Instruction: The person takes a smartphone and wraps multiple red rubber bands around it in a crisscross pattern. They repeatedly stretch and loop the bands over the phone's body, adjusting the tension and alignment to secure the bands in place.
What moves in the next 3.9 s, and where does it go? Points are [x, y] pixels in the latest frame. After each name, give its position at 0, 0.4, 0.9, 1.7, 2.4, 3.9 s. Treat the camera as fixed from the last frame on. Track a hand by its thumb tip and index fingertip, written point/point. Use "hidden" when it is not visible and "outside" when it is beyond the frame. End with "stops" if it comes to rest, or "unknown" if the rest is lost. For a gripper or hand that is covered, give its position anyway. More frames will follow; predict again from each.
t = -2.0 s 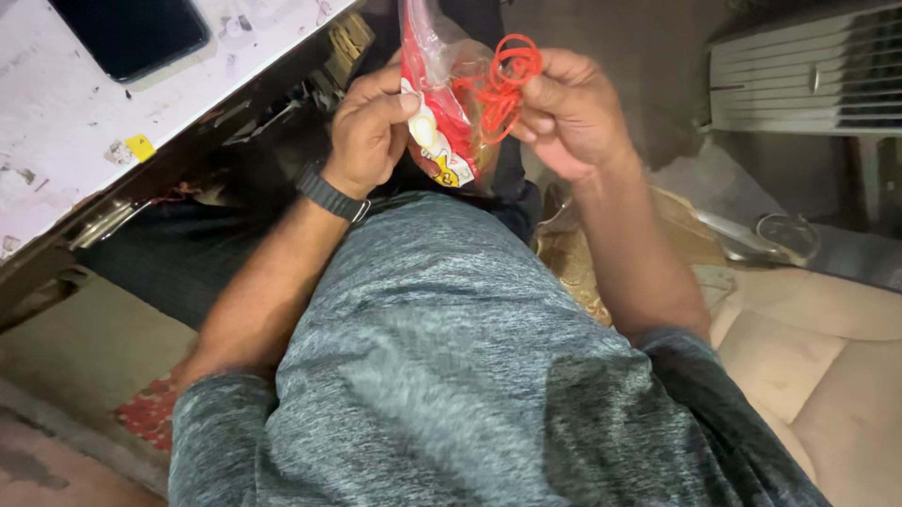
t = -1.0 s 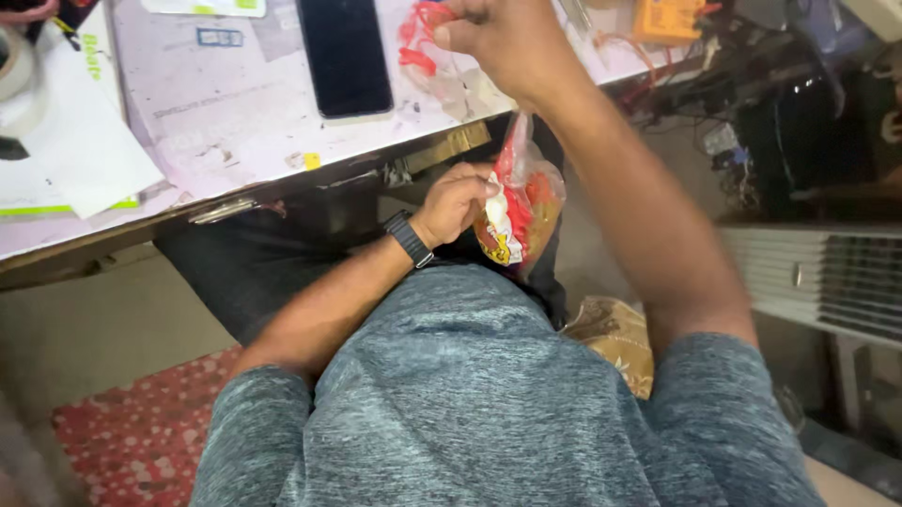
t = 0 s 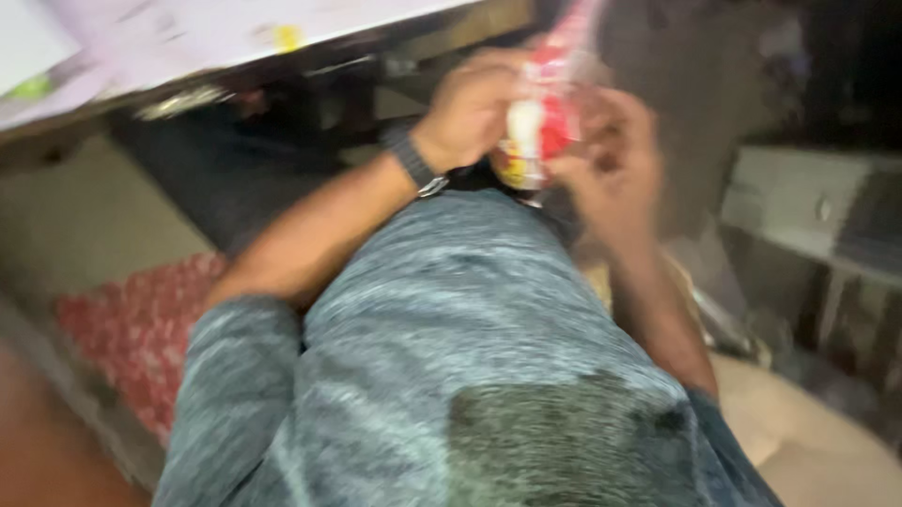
plastic packet of rubber bands: [547, 120] [630, 127] [648, 67] hidden hidden hidden
left hand: [529, 88]/[552, 86] [647, 119]/[654, 116] [504, 170]/[496, 150] outside outside outside
right hand: [549, 161]/[601, 92] [645, 144]/[654, 147] [655, 56]/[653, 59] [684, 42]/[694, 47] outside outside

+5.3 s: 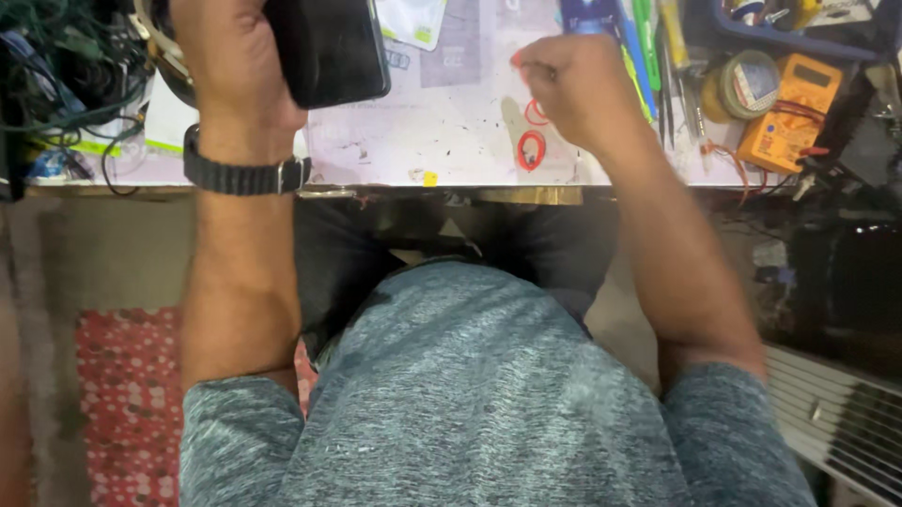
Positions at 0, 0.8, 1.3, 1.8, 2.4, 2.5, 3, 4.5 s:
blue smartphone: [327, 42] [462, 91] [493, 80] [537, 82] [518, 97] [517, 98] [521, 121] [526, 149]
blue SIM tray: [396, 59] [396, 59] [396, 59] [396, 59] [396, 59] [396, 59] hidden [489, 122]
left hand: outside [457, 67]/[451, 49] [473, 50]/[468, 37] [373, 62]/[378, 57] [359, 71]/[367, 70] [358, 75]/[367, 69] [440, 65]/[437, 62] [471, 80]/[490, 93]
right hand: [536, 66]/[524, 59] [534, 91]/[530, 82] [508, 52]/[503, 50] [557, 51]/[522, 30] [539, 71]/[502, 40] [540, 77]/[504, 47] [549, 100]/[508, 103] [553, 130]/[514, 125]

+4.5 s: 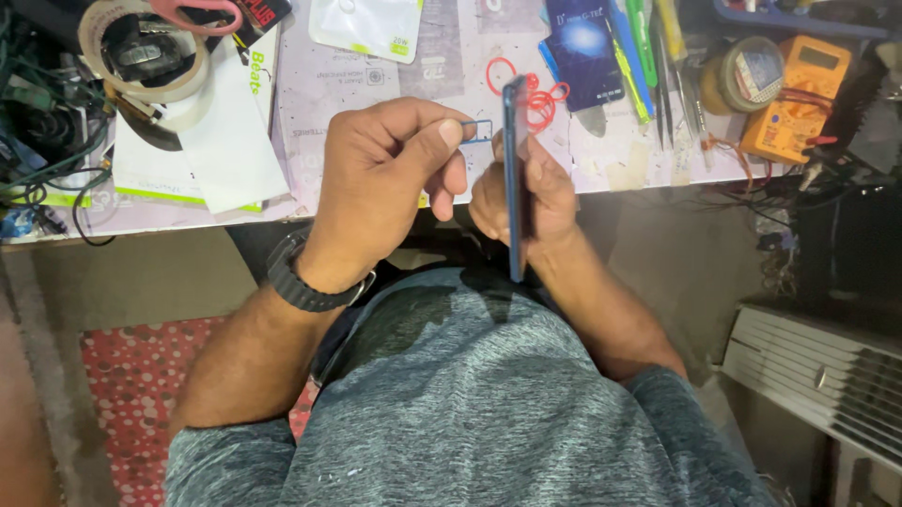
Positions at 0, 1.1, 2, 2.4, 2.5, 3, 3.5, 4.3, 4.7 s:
blue smartphone: [514, 177] [500, 174] [495, 193] [489, 185] [489, 185] [417, 124] [439, 97] [477, 86] [465, 73]
blue SIM tray: [476, 131] [458, 134] hidden hidden hidden hidden hidden hidden hidden
red rubber band: [502, 76] [502, 76] [502, 76] [502, 76] [502, 76] [502, 76] [502, 76] [524, 56] [520, 81]
left hand: [451, 126]/[472, 136] [441, 130]/[456, 146] [457, 131]/[489, 93] [459, 114]/[484, 81] [452, 111]/[483, 73] [411, 102]/[419, 79] [436, 71]/[444, 57] [475, 68]/[478, 47] [469, 58]/outside
right hand: [542, 161]/[500, 155] [511, 177]/[499, 129] [517, 176]/[478, 163] [510, 165]/[469, 163] [513, 163]/[467, 163] [531, 97]/[525, 84] [522, 52]/[526, 51] [514, 62]/[506, 69] [503, 101]/[508, 67]

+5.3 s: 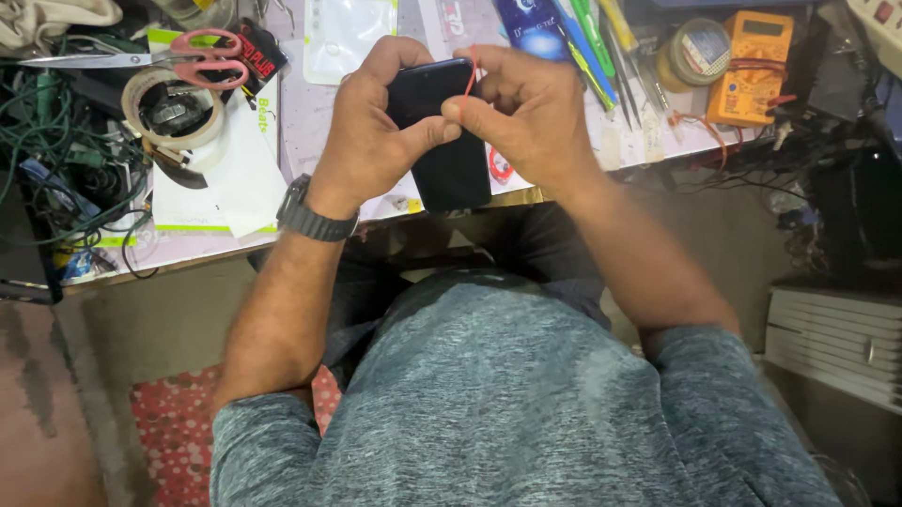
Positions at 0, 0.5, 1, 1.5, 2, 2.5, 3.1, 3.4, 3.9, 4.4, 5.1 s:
blue smartphone: [444, 134] [449, 134] [438, 111] [448, 58] [406, 55] [413, 57] [477, 121] [499, 234] [472, 250] [457, 256] [429, 204]
red rubber band: [469, 82] [462, 88] [439, 68] [463, 69] [460, 100] [482, 101] [520, 172] [510, 217] [481, 252] [470, 257] [448, 208]
left hand: [460, 130]/[429, 77] [466, 132]/[449, 74] [445, 105]/[439, 42] [415, 0]/outside outside outside [429, 129]/[410, 86] [517, 313]/[551, 330] [482, 209]/[476, 183] [467, 209]/[484, 186] [423, 136]/[421, 110]
right hand: [454, 106]/[455, 62] [458, 114]/[453, 110] [453, 103]/[487, 106] [518, 217]/[544, 212] [527, 244]/[544, 230] [635, 262]/[606, 245] [652, 169]/[540, 131] [530, 211]/[521, 116] [493, 234]/[498, 123] [482, 238]/[476, 136] [472, 244]/[434, 181]

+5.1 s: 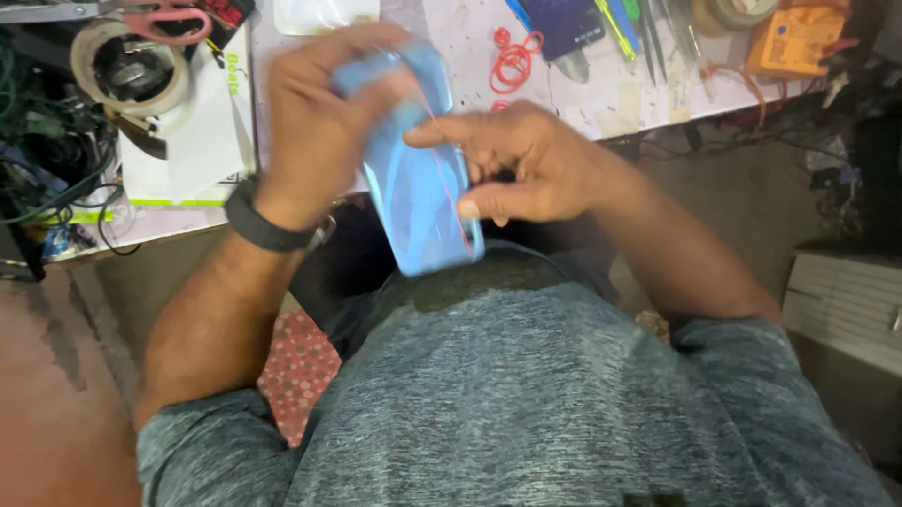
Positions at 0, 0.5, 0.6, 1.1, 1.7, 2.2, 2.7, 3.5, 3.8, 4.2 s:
blue smartphone: [416, 166] [345, 49] [339, 25] [357, 19] [377, 72] [414, 72] [370, 81] [456, 115] stops
red rubber band: [443, 169] [389, 33] [382, 12] [379, 12] [393, 60] [416, 66] [383, 87] [440, 150] stops
red rubber band: hidden hidden hidden hidden hidden hidden hidden [524, 33] [519, 38] [534, 62]
left hand: [411, 84]/[408, 53] outside outside outside outside [289, 7]/[334, 31] [361, 45]/[373, 27] [455, 63]/[418, 22] [509, 45]/[491, 54] [492, 40]/[473, 50]
right hand: [470, 208]/[426, 137] [457, 136]/[477, 110] [457, 115]/[479, 97] [490, 90]/[513, 50] [471, 131]/[473, 104] [488, 77]/[488, 26] [526, 50]/[539, 32] [531, 26]/[527, 23] [537, 29]/[537, 23] [544, 44]/[549, 35]

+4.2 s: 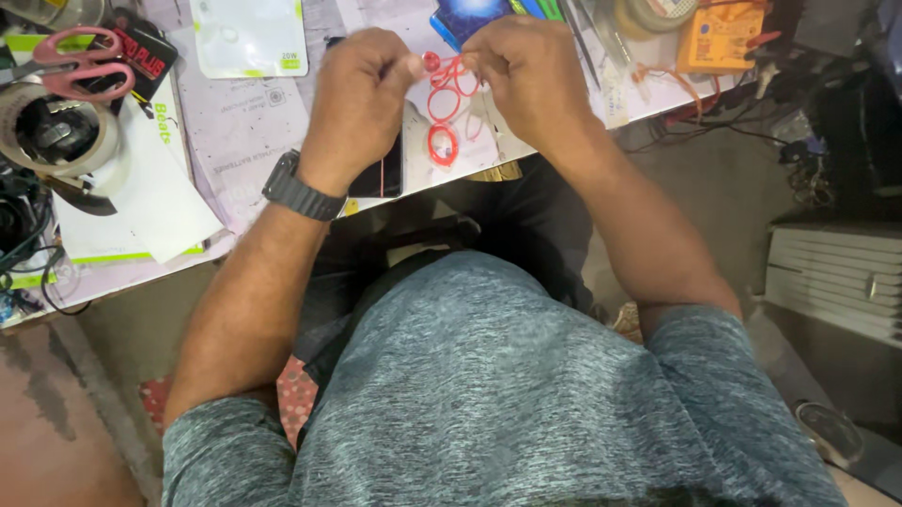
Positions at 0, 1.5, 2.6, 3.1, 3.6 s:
blue smartphone: [381, 155] [358, 118] [368, 92] [261, 141] [265, 178]
red rubber band: [382, 172] [382, 112] [369, 82] [285, 134] [296, 169]
red rubber band: [465, 73] [421, 67] hidden [424, 105] [426, 134]
left hand: [418, 58]/[402, 69] [377, 96]/[343, 88] [285, 93]/[253, 2] [320, 97]/[273, 50] [314, 119]/[271, 54]
right hand: [472, 55]/[475, 45] [414, 107]/[408, 104] [425, 68]/[424, 43] [440, 112]/[396, 91] [424, 153]/[389, 104]

